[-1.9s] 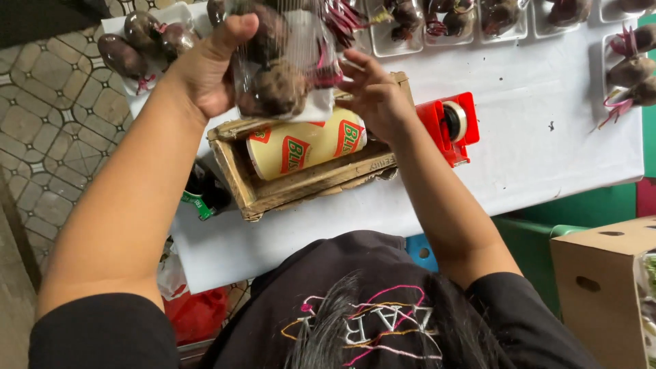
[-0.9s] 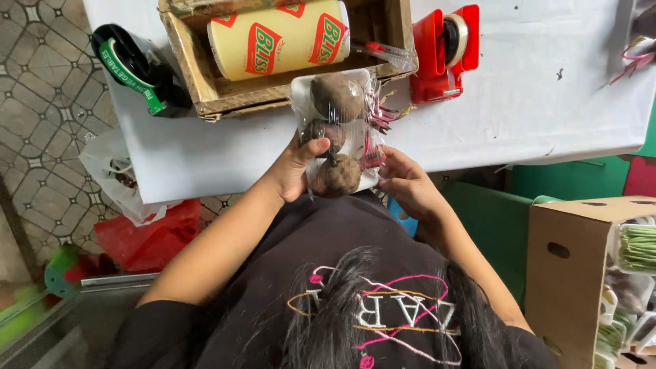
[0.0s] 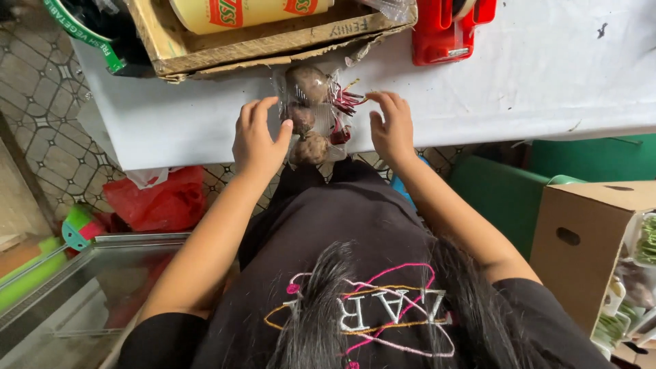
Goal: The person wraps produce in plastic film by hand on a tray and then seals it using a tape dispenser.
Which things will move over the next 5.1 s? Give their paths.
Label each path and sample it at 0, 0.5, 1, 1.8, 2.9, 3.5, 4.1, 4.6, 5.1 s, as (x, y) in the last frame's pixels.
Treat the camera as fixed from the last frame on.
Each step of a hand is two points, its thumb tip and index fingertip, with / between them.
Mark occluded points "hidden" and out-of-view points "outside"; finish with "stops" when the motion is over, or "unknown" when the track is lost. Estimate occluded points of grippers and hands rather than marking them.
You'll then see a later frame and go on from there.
left hand: (290, 124)/(272, 102) (297, 113)/(279, 88) (278, 98)/(264, 93) (273, 91)/(272, 94) (267, 80)/(271, 87) (262, 82)/(268, 84) (267, 82)/(275, 87) stops
right hand: (373, 117)/(367, 99) (347, 108)/(343, 101) (352, 97)/(344, 94) (358, 79)/(359, 84) (354, 82)/(352, 87) (352, 98)/(347, 101) (340, 103)/(341, 111) (339, 104)/(338, 107) (361, 97)/(359, 102)

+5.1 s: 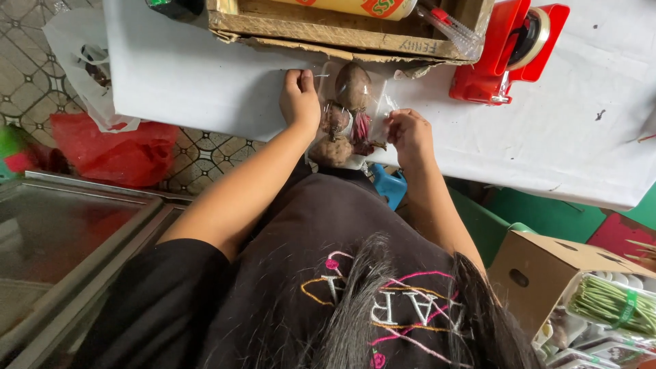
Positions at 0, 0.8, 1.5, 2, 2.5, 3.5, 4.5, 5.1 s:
plastic-wrapped white tray of beets: (345, 115) (342, 116) (342, 117) (345, 119) (354, 126) (370, 176) (362, 180) (365, 145)
left hand: (309, 72)/(307, 76) (307, 72)/(311, 84) (307, 72)/(303, 83) (303, 75)/(300, 81) (312, 76)/(307, 83) (342, 103)/(381, 120) (331, 96)/(387, 127) (319, 71)/(379, 89)
right hand: (392, 113)/(389, 117) (389, 110)/(381, 106) (396, 102)/(392, 108) (395, 105)/(389, 105) (401, 105)/(391, 109) (401, 137)/(394, 127) (407, 135)/(393, 131) (436, 140)/(384, 129)

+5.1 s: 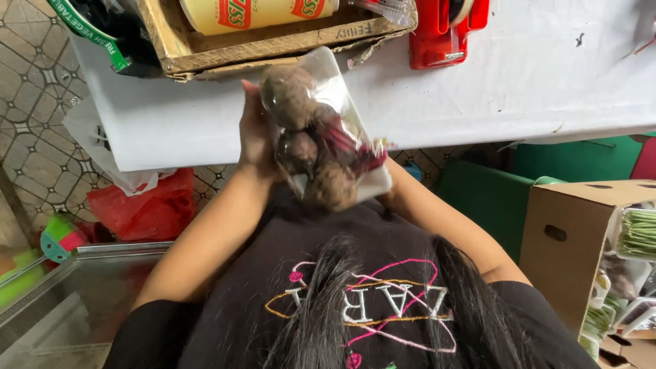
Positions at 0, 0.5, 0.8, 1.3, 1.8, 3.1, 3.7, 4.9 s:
plastic-wrapped white tray of beets: (324, 131) (355, 117) (350, 169) (355, 164) (357, 160) (340, 154) stops
left hand: (254, 75)/(318, 76) (217, 111)/(275, 101) (327, 133)/(344, 116) (360, 141)/(356, 130) (288, 94)/(292, 104) (295, 85)/(295, 98) (288, 82)/(292, 90) (299, 71)/(299, 82)
right hand: (393, 108)/(342, 112) (436, 67)/(383, 91) (417, 110)/(374, 138) (421, 104)/(376, 128) (380, 76)/(371, 114) (333, 75)/(346, 100) (336, 76)/(350, 99) (364, 105)/(358, 108)

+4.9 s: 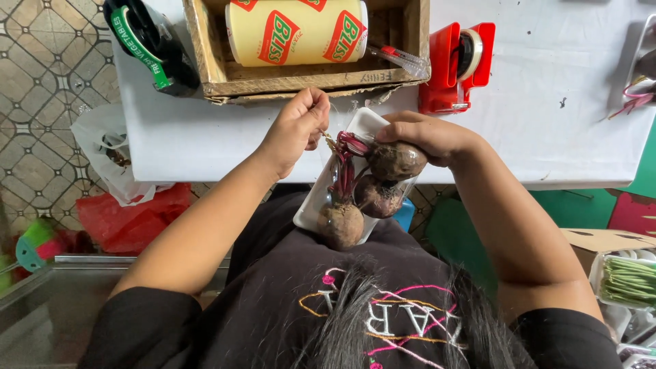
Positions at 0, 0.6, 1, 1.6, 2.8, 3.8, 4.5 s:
plastic-wrapped white tray of beets: (359, 179) (361, 179) (362, 177) (329, 173) (334, 179) (339, 186) (327, 171)
left hand: (328, 100)/(326, 109) (359, 130)/(372, 124) (329, 103)/(370, 118) (277, 101)/(316, 120) (266, 111)/(293, 130) (309, 103)/(345, 124) (291, 92)/(336, 105)
right hand: (382, 135)/(372, 138) (376, 135)/(368, 136) (344, 93)/(347, 114) (391, 121)/(389, 126) (391, 126)/(383, 133) (369, 136)/(365, 122) (382, 125)/(324, 129)

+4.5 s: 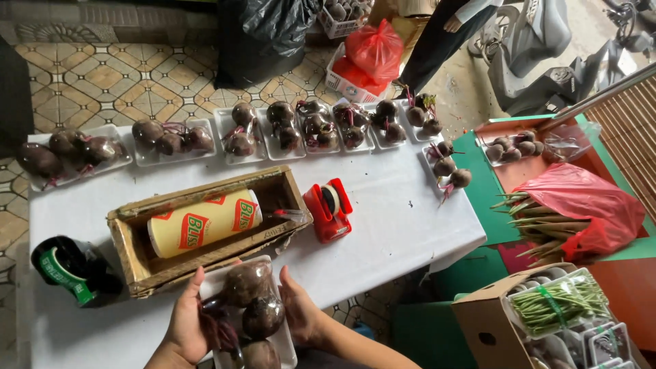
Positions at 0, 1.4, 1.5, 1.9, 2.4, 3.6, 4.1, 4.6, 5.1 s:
plastic-wrapped white tray of beets: (246, 315) (290, 282) (283, 293) (284, 283) (291, 280) (304, 283) (290, 284) (291, 283) (298, 284)
left hand: (204, 264)/(243, 262) (274, 275)/(274, 268) (259, 281)/(260, 276) (303, 311)/(277, 261) (312, 301)/(298, 263) (322, 248)/(321, 250) (295, 257)/(291, 259) (298, 257)/(294, 260) (340, 250)/(339, 249)
right hand: (284, 263)/(240, 283) (322, 275)/(326, 268) (312, 276)/(322, 263) (312, 258)/(322, 245) (339, 221)/(339, 225) (338, 306)/(343, 280) (317, 303)/(317, 293) (354, 243)/(358, 236) (364, 254)/(363, 258)

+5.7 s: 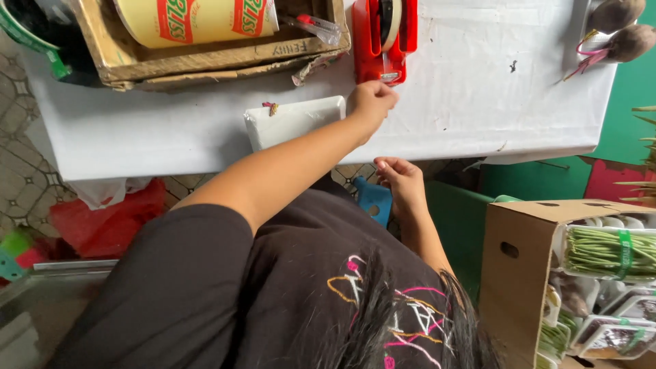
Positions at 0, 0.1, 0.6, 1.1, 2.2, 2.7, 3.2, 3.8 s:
left hand: (384, 100)/(384, 105) (382, 105)/(383, 105) (294, 111)/(291, 112) (293, 106)/(277, 92) (396, 82)/(390, 89) (384, 112)/(382, 110) (261, 110)/(257, 105) (264, 108)/(251, 97)
right hand: (376, 161)/(375, 159) (363, 167)/(364, 162) (306, 174)/(327, 161) (313, 164)/(333, 163) (393, 156)/(387, 157) (360, 175)/(360, 168) (273, 181)/(294, 178) (277, 164)/(298, 163)

